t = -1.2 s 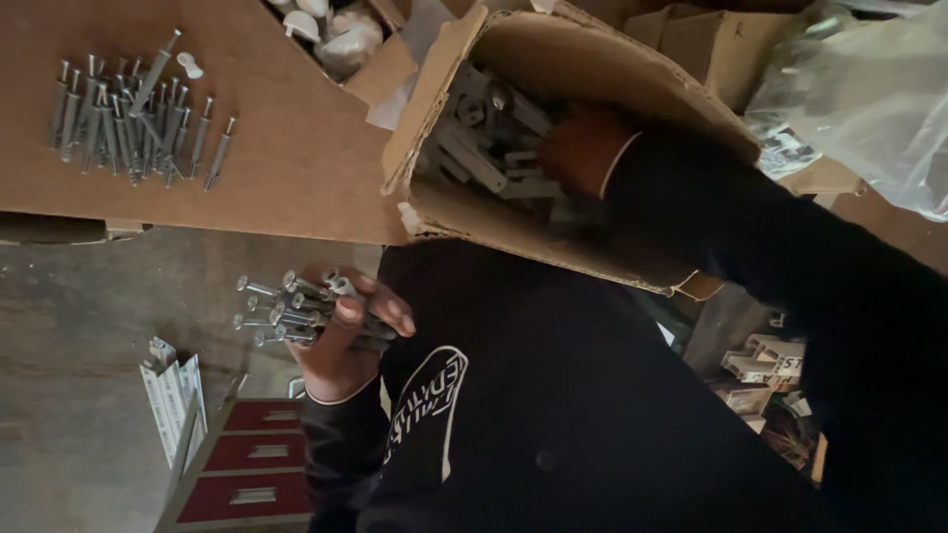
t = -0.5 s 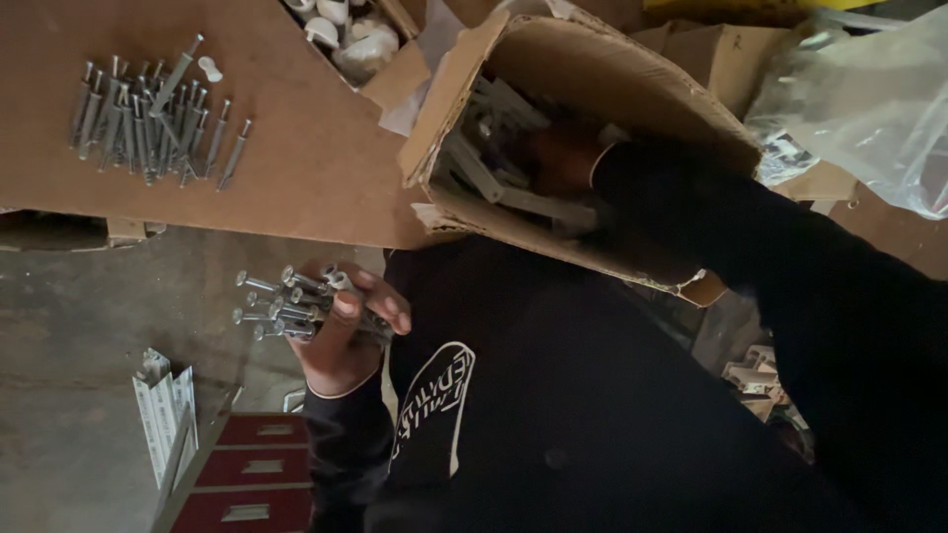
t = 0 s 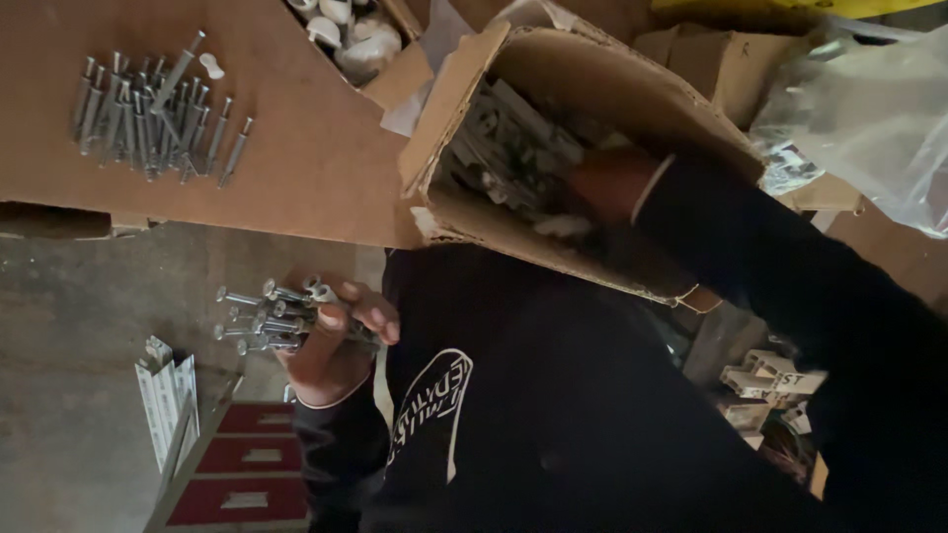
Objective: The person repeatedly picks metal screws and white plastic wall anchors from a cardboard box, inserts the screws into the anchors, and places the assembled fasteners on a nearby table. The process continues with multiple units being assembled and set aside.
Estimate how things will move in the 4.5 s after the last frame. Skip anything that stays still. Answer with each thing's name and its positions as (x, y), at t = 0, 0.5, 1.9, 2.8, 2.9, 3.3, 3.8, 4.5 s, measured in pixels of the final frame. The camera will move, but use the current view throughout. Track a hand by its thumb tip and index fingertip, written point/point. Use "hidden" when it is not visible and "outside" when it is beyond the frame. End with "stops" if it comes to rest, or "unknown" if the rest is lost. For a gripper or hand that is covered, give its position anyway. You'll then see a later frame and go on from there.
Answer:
right hand: (587, 203)/(574, 196) (577, 172)/(572, 167) (548, 173)/(541, 157) (550, 171)/(539, 157) (553, 175)/(541, 159) (557, 162)/(551, 146) (555, 147)/(551, 136) (537, 156)/(524, 120)

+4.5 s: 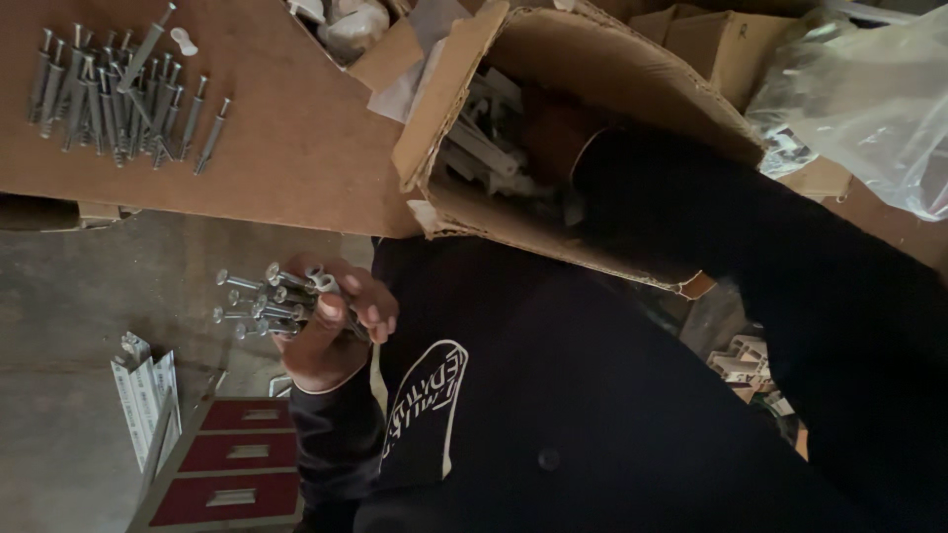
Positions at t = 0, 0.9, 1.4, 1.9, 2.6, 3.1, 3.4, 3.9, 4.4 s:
bunch of metal screws with wall anchors: (284, 303) (276, 314) (281, 307) (284, 307) (273, 308) (266, 303) (263, 309) (262, 310) (293, 303)
white plastic wall anchor: hidden hidden (561, 127) (482, 104) hidden hidden hidden hidden hidden
left hand: (331, 300)/(343, 285) (323, 305)/(332, 293) (327, 301)/(341, 290) (332, 305)/(348, 290) (324, 310)/(331, 295) (311, 308)/(326, 292) (311, 310)/(326, 297) (322, 310)/(329, 295) (345, 309)/(360, 291)
right hand: (530, 148)/(517, 110) (524, 166)/(510, 137) (571, 156)/(553, 128) (499, 150)/(489, 112) (531, 144)/(522, 123) (543, 152)/(538, 132) (543, 142)/(534, 109) (549, 116)/(529, 88) (544, 171)/(540, 160)

